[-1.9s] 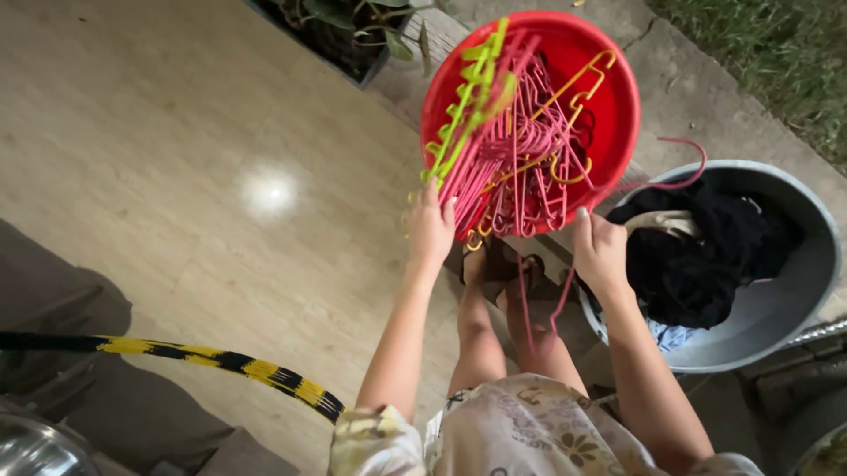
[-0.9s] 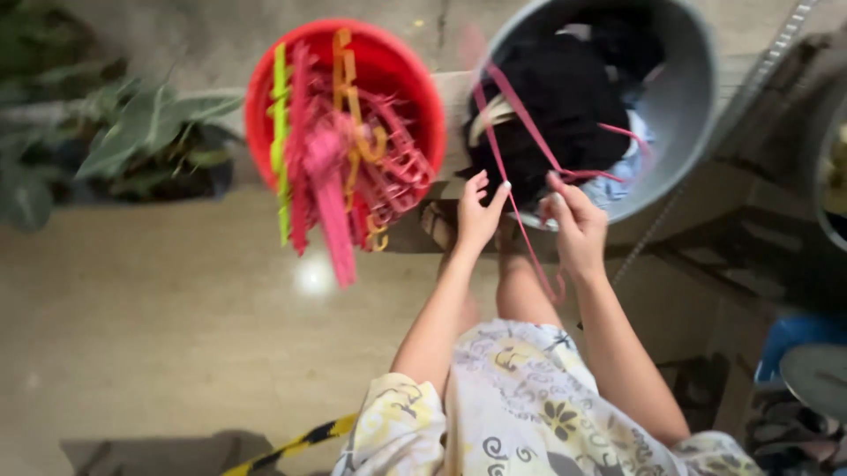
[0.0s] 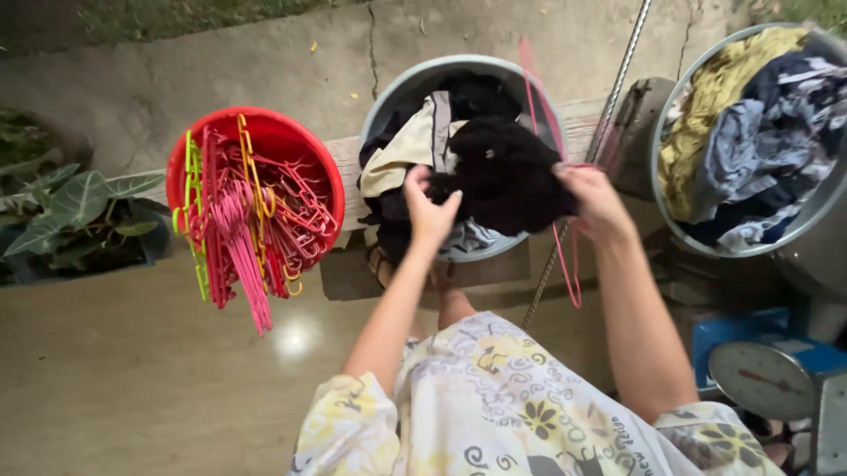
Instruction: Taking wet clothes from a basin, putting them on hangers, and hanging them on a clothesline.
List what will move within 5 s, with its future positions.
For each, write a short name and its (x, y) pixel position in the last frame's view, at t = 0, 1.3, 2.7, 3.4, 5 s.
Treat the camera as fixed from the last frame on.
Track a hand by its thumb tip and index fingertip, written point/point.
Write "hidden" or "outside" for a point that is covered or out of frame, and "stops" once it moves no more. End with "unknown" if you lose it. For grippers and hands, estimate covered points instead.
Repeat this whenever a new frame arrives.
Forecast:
pink plastic hanger: (556, 185) (694, 180) (802, 235) (772, 187) (568, 103)
black shirt: (510, 175) (595, 127) (579, 89) (587, 75) (543, 22)
left hand: (460, 189)/(432, 168) (542, 158)/(549, 141) outside (562, 176)/(550, 66) unknown
right hand: (557, 174)/(550, 183) (719, 91)/(700, 117) outside outside outside/(645, 11)

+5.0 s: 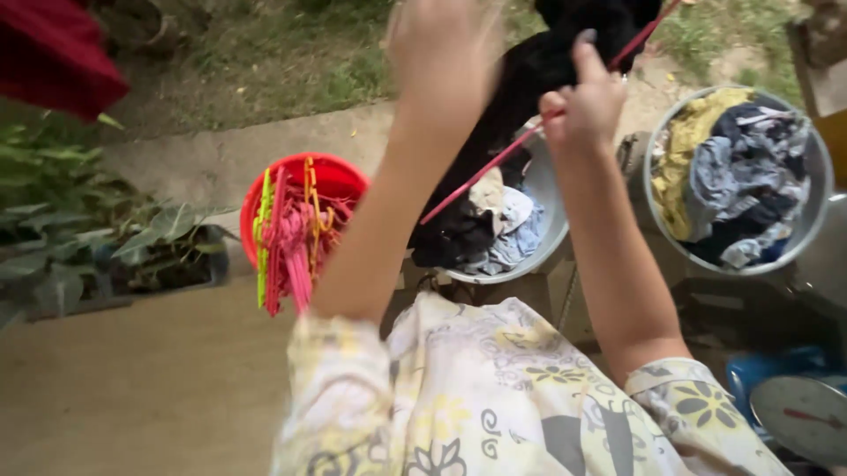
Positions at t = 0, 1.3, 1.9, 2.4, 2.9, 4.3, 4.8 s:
pink plastic hanger: (543, 122) (671, 192) (651, 224) (561, 178) (592, 158) (637, 122) (714, 60)
black shirt: (529, 93) (524, 155) (493, 153) (496, 137) (557, 97) (620, 150) (586, 119)
right hand: (583, 43)/(582, 59) (691, 153)/(690, 168) (650, 203)/(658, 197) (577, 178)/(572, 169) (625, 136)/(616, 127) outside/(693, 23) outside/(797, 43)

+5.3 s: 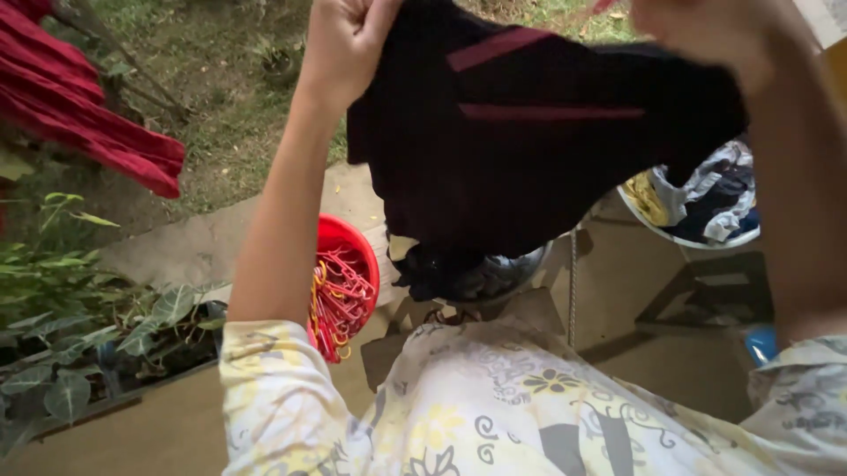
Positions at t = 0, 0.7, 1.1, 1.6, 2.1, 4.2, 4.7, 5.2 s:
pink plastic hanger: (549, 73) (548, 49) (502, 49) hidden hidden hidden hidden hidden
black shirt: (516, 139) (503, 129) (489, 138) (438, 94) (371, 35) outside (135, 108) (135, 108)
left hand: (405, 11)/(384, 53) outside/(403, 7) (350, 33)/(349, 31) unknown
right hand: outside/(662, 27) (627, 10)/outside (704, 86)/(678, 57) unknown

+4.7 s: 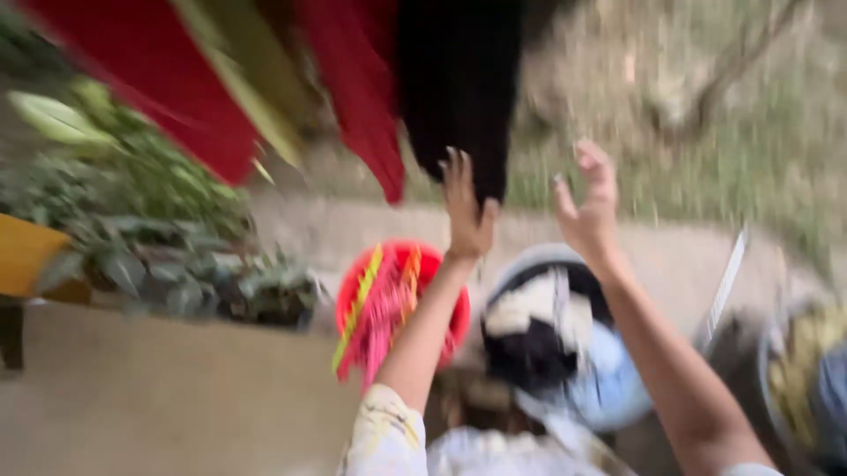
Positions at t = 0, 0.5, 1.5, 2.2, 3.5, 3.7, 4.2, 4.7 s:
gray plastic laundry basin: (566, 337) (566, 337) (574, 329) (560, 329) (534, 323) stops
dark shorts with beige pockets: (536, 328) (536, 328) (567, 306) (616, 343) (573, 333) (570, 316) (576, 310) (558, 333)
left hand: (498, 202)/(467, 158) (520, 372)/(503, 352) (540, 349)/(525, 328) (596, 382)/(580, 366) (530, 357)/(522, 329) (492, 340)/(489, 314) (452, 310)/(461, 302) (517, 373)/(494, 371)
right hand: (562, 183)/(583, 152) (591, 401)/(593, 390) (614, 389)/(622, 389) (626, 365)/(631, 344) (607, 312)/(604, 293) (653, 289)/(641, 275) (667, 310)/(673, 286) (606, 320)/(598, 306)

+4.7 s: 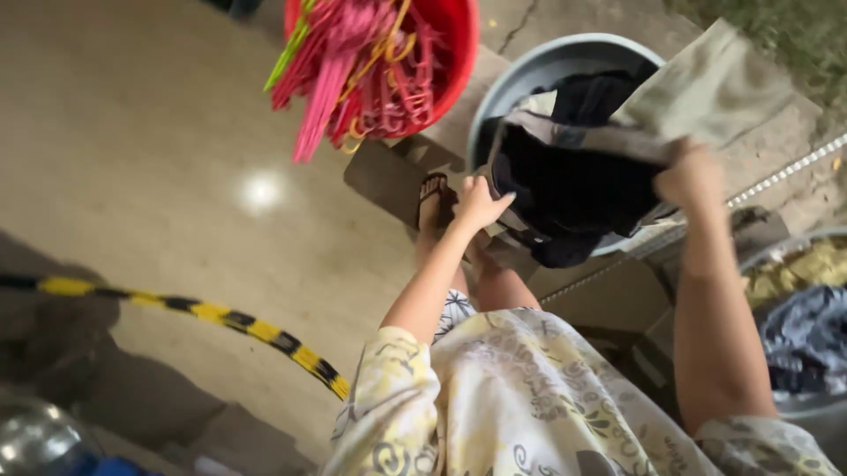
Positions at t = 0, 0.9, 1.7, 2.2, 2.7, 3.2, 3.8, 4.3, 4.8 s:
dark shorts with beige pockets: (596, 165) (379, 108) stops
pink plastic hanger: hidden hidden (316, 85) (308, 87) (333, 96) (345, 95) (372, 53) (408, 52) (440, 58)
bunch of green and red clip hangers: (294, 46) (294, 46) (276, 27) (272, 30) (247, 33) (259, 23) (191, 34) stops
left hand: (509, 186)/(483, 169) (323, 121)/(316, 115) (272, 83)/(258, 71) (276, 83)/(265, 75) (264, 78)/(249, 71) (291, 90)/(260, 68) (324, 110)/(323, 104) (331, 109)/(319, 95) (318, 94)/(299, 77)
right hand: (669, 176)/(674, 152) (317, 75)/(338, 86) (303, 79)/(315, 85) (304, 72)/(319, 81) (351, 94)/(366, 106) (364, 79)/(378, 94) (379, 41)/(376, 27) (443, 22)/(431, 21) (458, 105)/(454, 83)

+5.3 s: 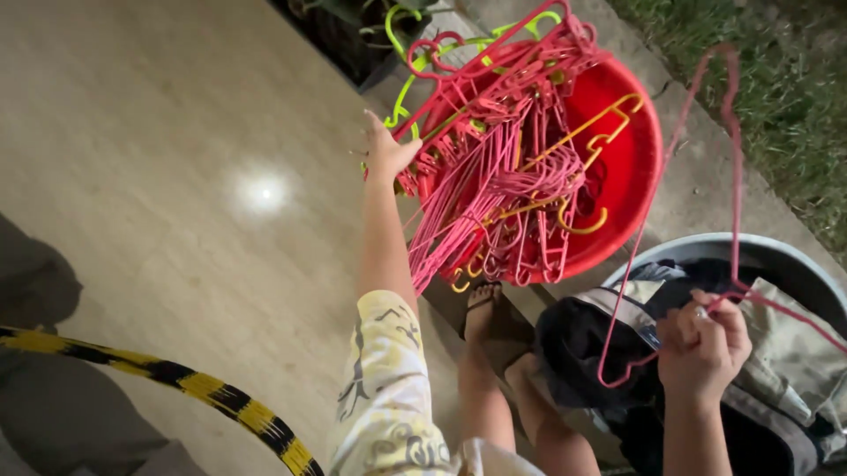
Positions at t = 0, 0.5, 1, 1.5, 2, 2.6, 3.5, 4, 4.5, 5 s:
dark shorts with beige pockets: (701, 364) (701, 364) (701, 364) (701, 364) (675, 370) outside outside outside outside outside
pink plastic hanger: (682, 245) (651, 194) (645, 257) (728, 391) (812, 473) outside outside outside outside hidden
bunch of green and red clip hangers: (463, 77) (517, 115) (545, 145) stops
left hand: (414, 137)/(363, 105) (482, 192)/(473, 165) (525, 209)/(518, 189) (595, 325)/(585, 302) (538, 304)/(518, 283) (590, 343)/(595, 323) outside unknown
right hand: (694, 316)/(694, 303) (656, 256)/(662, 244) (669, 288)/(669, 277) (770, 415)/(757, 403) (729, 446)/(783, 455) outside outside outside outside outside

